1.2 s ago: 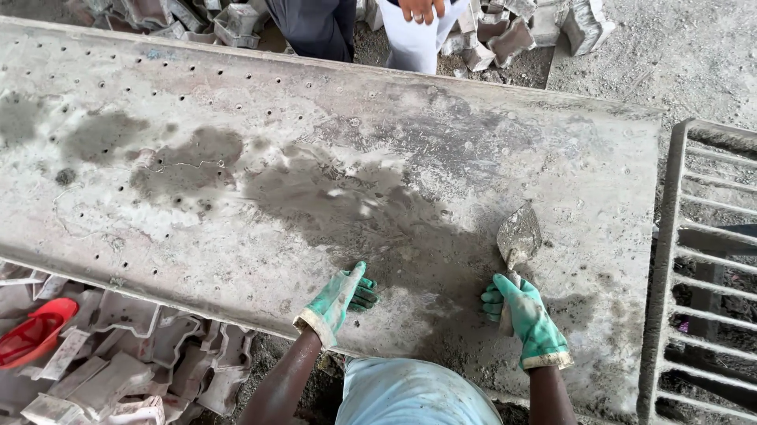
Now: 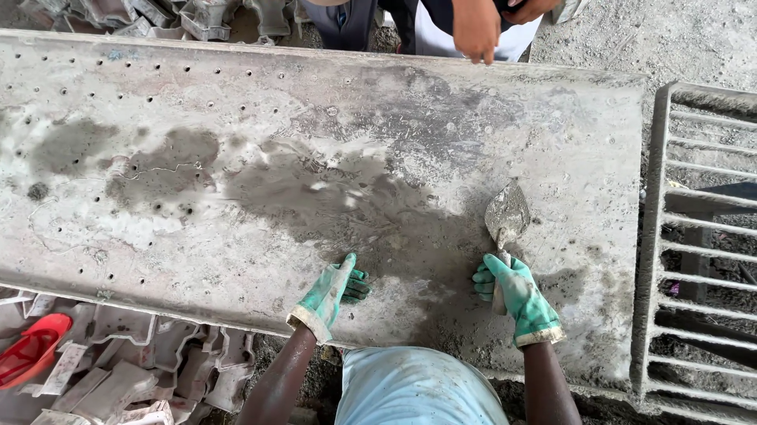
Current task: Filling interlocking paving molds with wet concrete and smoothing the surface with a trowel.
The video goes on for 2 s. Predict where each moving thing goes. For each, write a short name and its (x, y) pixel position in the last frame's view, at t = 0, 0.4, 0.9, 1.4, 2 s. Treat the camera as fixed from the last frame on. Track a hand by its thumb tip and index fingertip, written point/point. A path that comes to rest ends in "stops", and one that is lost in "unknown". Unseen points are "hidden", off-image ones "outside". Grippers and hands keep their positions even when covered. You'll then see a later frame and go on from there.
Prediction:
metal trowel: (506, 224) (507, 224) (507, 226) (515, 225) (453, 242)
left hand: (349, 254)/(364, 276) (350, 256)/(364, 277) (348, 258)/(362, 278) (357, 259)/(368, 279) (388, 258)/(395, 255)
right hand: (489, 258)/(486, 266) (489, 258)/(485, 267) (490, 256)/(487, 265) (497, 253)/(490, 263) (454, 288)/(455, 293)

